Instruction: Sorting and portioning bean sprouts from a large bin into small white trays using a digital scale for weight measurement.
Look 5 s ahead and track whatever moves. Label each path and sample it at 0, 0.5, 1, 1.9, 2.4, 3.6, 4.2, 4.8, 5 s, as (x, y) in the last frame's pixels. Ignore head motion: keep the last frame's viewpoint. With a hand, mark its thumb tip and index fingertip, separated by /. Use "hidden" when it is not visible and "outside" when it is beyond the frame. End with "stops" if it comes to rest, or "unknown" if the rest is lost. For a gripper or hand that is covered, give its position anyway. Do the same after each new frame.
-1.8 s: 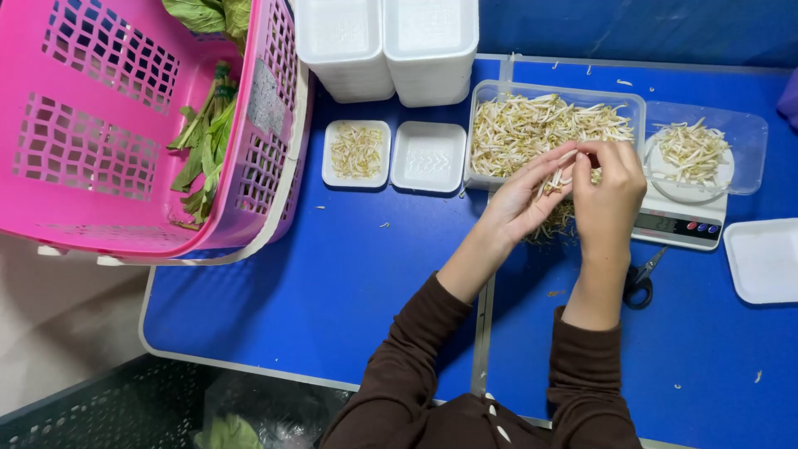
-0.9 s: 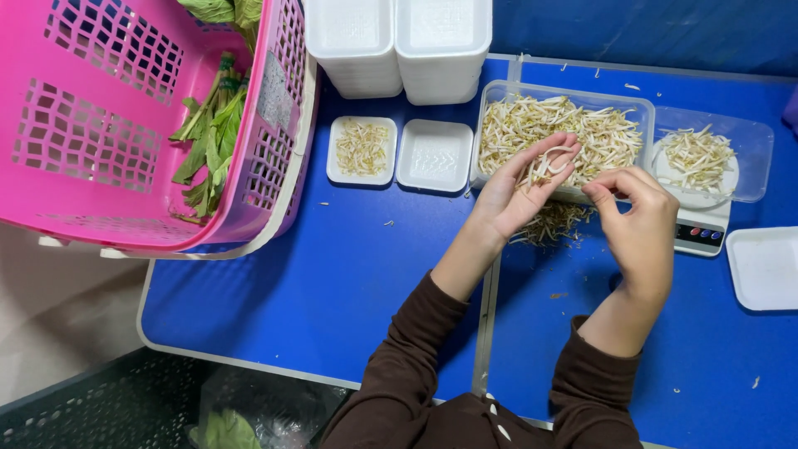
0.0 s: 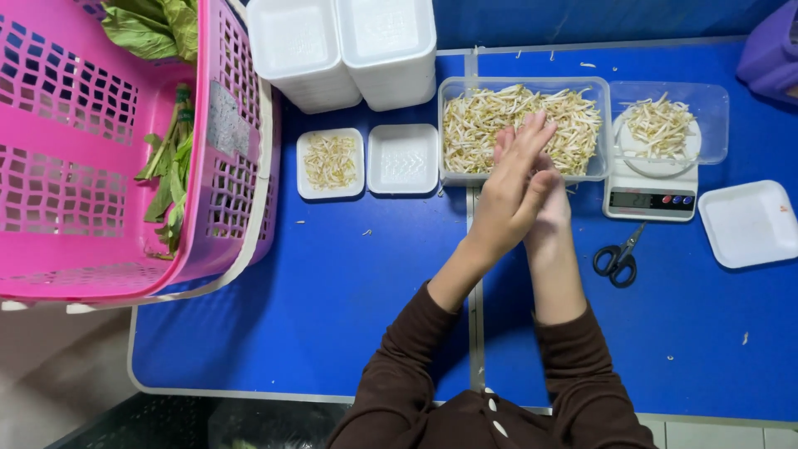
shallow clear plastic container: (667, 123) (667, 123) (667, 123) (667, 123) (667, 123) (667, 176) (567, 304) (563, 318) (573, 318)
small white foam tray: (403, 160) (403, 160) (403, 160) (403, 160) (403, 160) (403, 160) (403, 160) (392, 168) (395, 179)
handful of bean sprouts: (650, 119) (743, 95) hidden hidden hidden hidden hidden hidden hidden
left hand: (553, 173)/(557, 125) (409, 195)/(440, 172) (386, 205)/(409, 171) (379, 204)/(395, 176) (376, 204)/(388, 183) (376, 192)/(364, 185) (401, 206)/(396, 188) (379, 201)/(377, 205) (376, 223)/(356, 212)
right hand: (558, 129)/(536, 123) (774, 63)/(741, 58) (670, 73)/(662, 72) (556, 123)/(557, 108) (731, 128)/(750, 123) (728, 242)/(715, 245) (641, 287)/(644, 296) (636, 286)/(639, 298) (643, 287)/(651, 293)

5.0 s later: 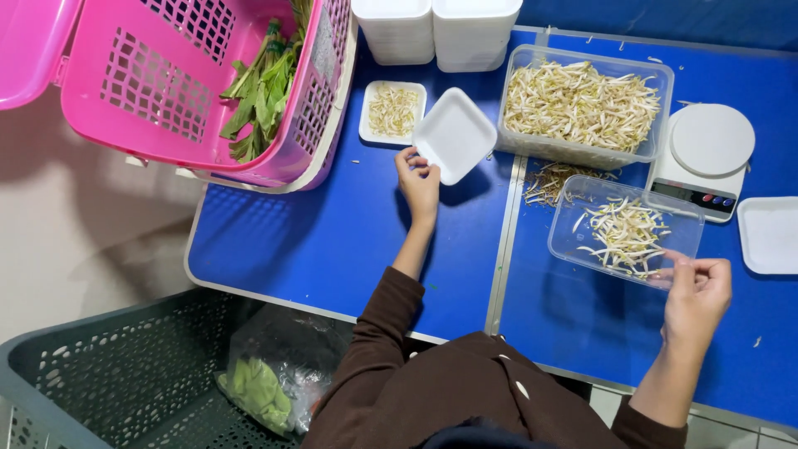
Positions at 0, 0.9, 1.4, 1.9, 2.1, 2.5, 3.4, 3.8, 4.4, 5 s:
shallow clear plastic container: (626, 232) (603, 230) (596, 219) (578, 201) (559, 197) (500, 211) (502, 205) (546, 203) (619, 173) (612, 181)
small white foam tray: (454, 136) (474, 254) (493, 230) (505, 218) (512, 210) (524, 202) (518, 201) (517, 218) (483, 201) (484, 202)
left hand: (432, 168)/(416, 153) (457, 241)/(457, 227) (475, 241)/(461, 206) (493, 226)/(469, 193) (496, 216)/(475, 185) (481, 208)/(473, 187) (488, 202)/(476, 180) (484, 213)/(481, 191) (452, 203)/(451, 178) (454, 200)/(454, 176)
right hand: (682, 260)/(689, 266) (665, 240)/(665, 215) (658, 223)/(659, 198) (628, 199)/(629, 171) (576, 205)/(577, 176) (456, 245)/(454, 222) (465, 252)/(463, 229) (571, 238)/(576, 203) (615, 233)/(620, 227) (638, 215)/(628, 203)

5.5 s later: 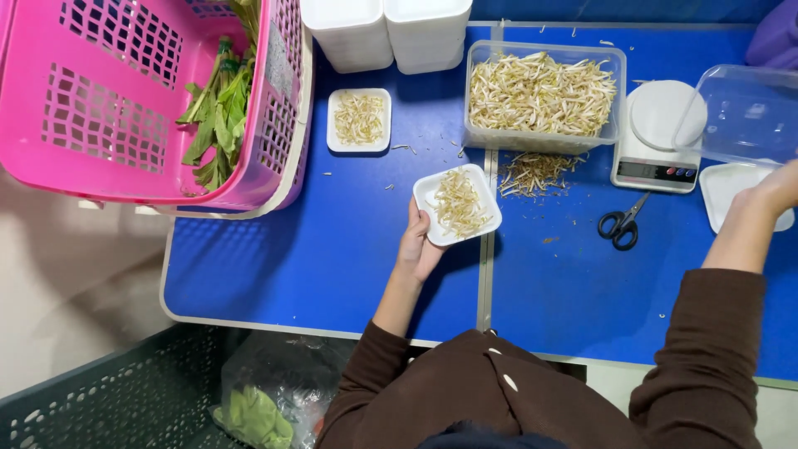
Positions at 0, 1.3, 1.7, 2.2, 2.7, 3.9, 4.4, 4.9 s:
small white foam tray: (456, 205) (463, 199) (477, 201) (454, 211) stops
left hand: (424, 207)/(419, 186) (431, 202)/(431, 178) (443, 202)/(444, 177) (423, 214)/(425, 189) (419, 214)/(420, 191) (423, 213)/(426, 189) stops

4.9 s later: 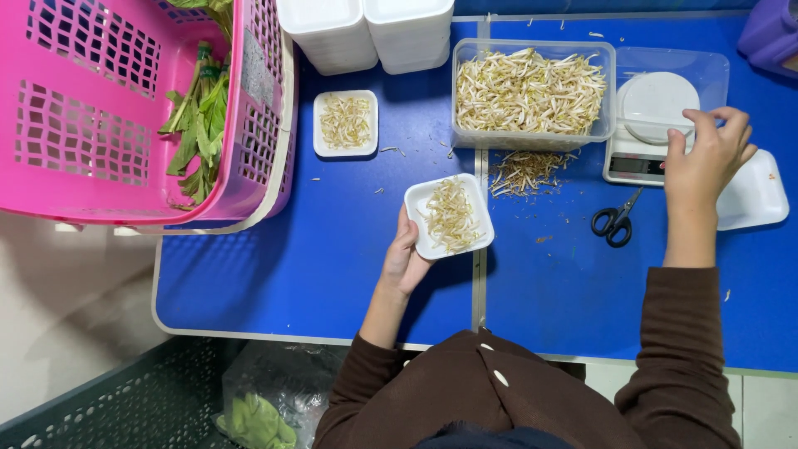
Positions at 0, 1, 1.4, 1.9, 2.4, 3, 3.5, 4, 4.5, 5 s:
small white foam tray: (449, 216) (496, 229) (488, 226) (502, 232) (504, 236) (497, 229) (499, 231) (500, 239) (498, 239) (493, 237)
left hand: (416, 220)/(418, 193) (455, 222)/(459, 198) (448, 222)/(450, 197) (460, 225)/(463, 200) (462, 228)/(466, 203) (458, 224)/(460, 199) (460, 225)/(461, 199) (465, 228)/(469, 202) (464, 227)/(468, 200) (455, 227)/(458, 201)
right hand: (673, 133)/(686, 115) (495, 244)/(491, 232) (504, 244)/(501, 230) (489, 268)/(490, 266) (498, 240)/(487, 227) (497, 246)/(491, 235) (522, 227)/(508, 217) (547, 221)/(522, 207) (538, 223)/(501, 209) (529, 197)/(524, 190)

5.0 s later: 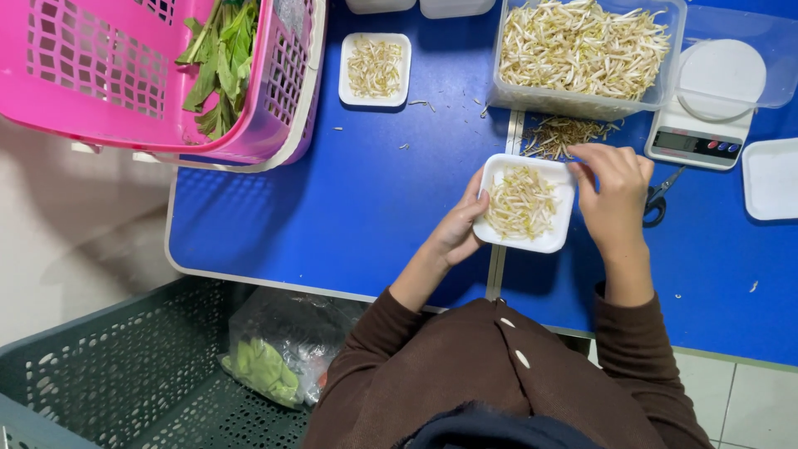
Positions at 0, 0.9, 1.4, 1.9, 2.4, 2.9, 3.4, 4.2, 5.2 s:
small white foam tray: (525, 203) (461, 184) (471, 193) (480, 198) (485, 198) (481, 200) (478, 198) hidden (479, 198)
left hand: (487, 189)/(491, 162) (426, 179)/(424, 156) (438, 187)/(437, 164) (445, 190)/(446, 166) (452, 192)/(453, 167) (447, 191)/(448, 168) (444, 192)/(445, 169) unknown
right hand: (572, 162)/(568, 154) (522, 183)/(532, 186) (569, 150)/(570, 145) (560, 142)/(566, 141) (544, 160)/(546, 154) (536, 148)/(539, 152) (536, 149)/(539, 150) (534, 155)/(537, 158) (533, 160)/(539, 160)

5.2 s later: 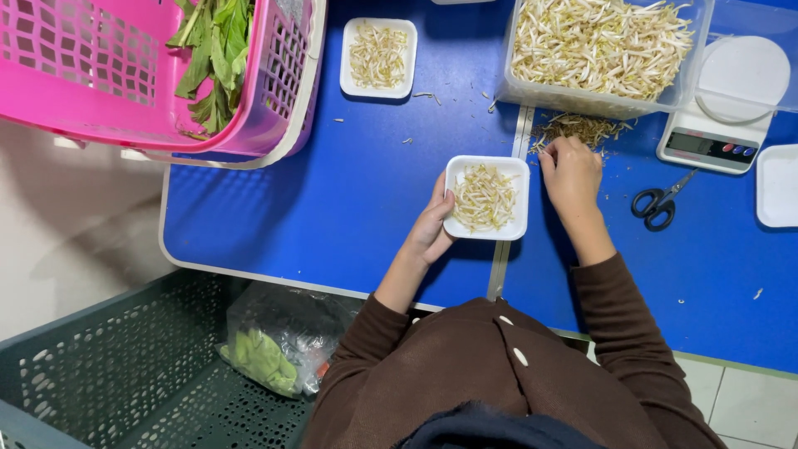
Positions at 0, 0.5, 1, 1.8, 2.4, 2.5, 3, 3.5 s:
small white foam tray: (486, 197) (496, 199) (499, 192) (455, 124) (441, 79) (445, 76) (452, 62) (454, 52)
left hand: (451, 189)/(452, 164) (461, 192)/(462, 165) (461, 188)/(459, 162) (416, 123)/(417, 102) (372, 120)/(382, 102) (375, 118)/(379, 105) (379, 116)/(389, 108) (383, 115)/(392, 105)
right hand: (542, 157)/(549, 158) (531, 175)/(534, 173) (526, 202)/(531, 183) (518, 166)/(510, 151) (470, 102)/(472, 100) (475, 95)/(474, 94) (481, 88)/(479, 83) (481, 93)/(491, 86)

